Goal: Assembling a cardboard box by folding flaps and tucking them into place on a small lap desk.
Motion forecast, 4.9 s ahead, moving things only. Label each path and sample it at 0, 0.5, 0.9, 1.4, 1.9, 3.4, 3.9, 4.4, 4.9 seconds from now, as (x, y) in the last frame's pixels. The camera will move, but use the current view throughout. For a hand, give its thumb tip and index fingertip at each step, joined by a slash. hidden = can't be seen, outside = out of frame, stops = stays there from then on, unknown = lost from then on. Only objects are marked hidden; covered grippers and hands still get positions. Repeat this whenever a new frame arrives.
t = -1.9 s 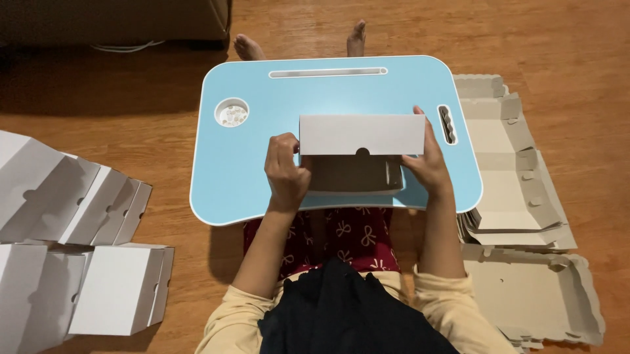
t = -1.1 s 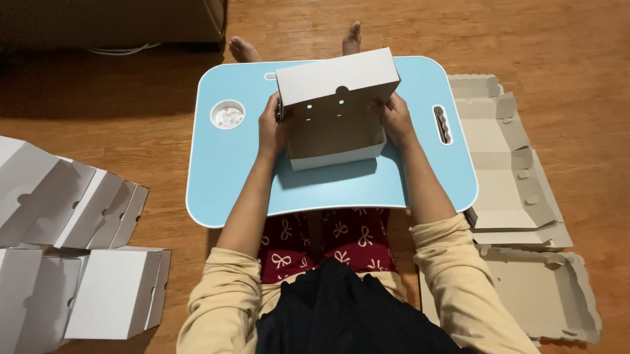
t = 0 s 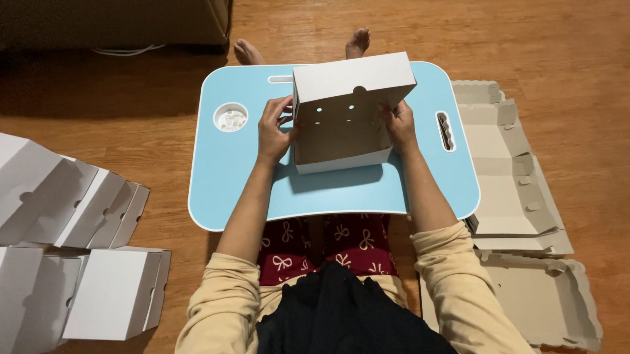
white cardboard box: (348, 113) (347, 113) (341, 110) (341, 114) (335, 113) (346, 143) (346, 143) (340, 139) (337, 138)
left hand: (305, 121)/(294, 93) (301, 122)/(292, 93) (286, 112)/(292, 118) (289, 115)/(285, 95) (280, 111)/(282, 99) (260, 142)/(268, 105) (318, 164)/(316, 136) (316, 171)/(322, 150) (313, 169)/(317, 148)
right hand: (378, 102)/(377, 96) (379, 102)/(378, 97) (392, 99)/(385, 115) (377, 107)/(381, 118) (379, 107)/(373, 108) (402, 134)/(404, 97) (386, 154)/(381, 132) (366, 164)/(366, 147) (322, 135)/(326, 114)

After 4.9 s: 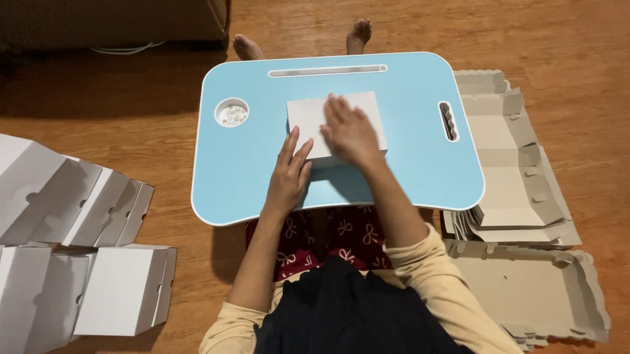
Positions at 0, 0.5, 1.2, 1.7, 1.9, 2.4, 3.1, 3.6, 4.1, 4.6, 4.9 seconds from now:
left hand: (311, 161)/(315, 140) (353, 157)/(337, 124) (311, 129)/(305, 102) (301, 132)/(290, 97) (301, 131)/(283, 99) (305, 131)/(280, 100) (297, 133)/(283, 110) (317, 151)/(292, 117) (316, 149)/(295, 119) (312, 159)/(291, 132) (293, 155)/(281, 133)
right hand: (321, 126)/(325, 105) (358, 115)/(365, 89) (366, 116)/(367, 88) (367, 112)/(367, 87) (367, 111)/(367, 86) (368, 110)/(376, 82) (368, 106)/(375, 84) (375, 106)/(376, 99) (376, 139)/(383, 122) (364, 170)/(388, 139) (363, 166)/(382, 137)

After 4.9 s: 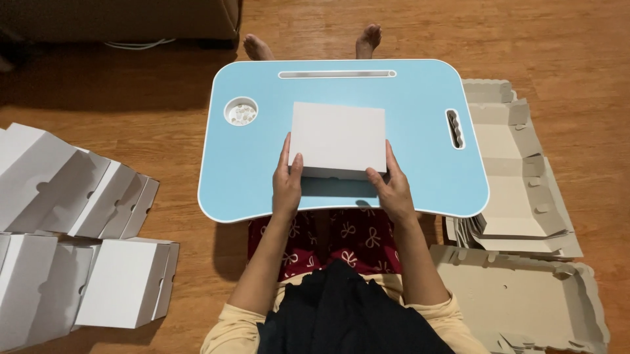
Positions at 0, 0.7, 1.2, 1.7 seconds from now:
right hand: (369, 169)/(388, 141) (371, 157)/(383, 139) (375, 130)/(375, 110) (373, 131)/(377, 117)

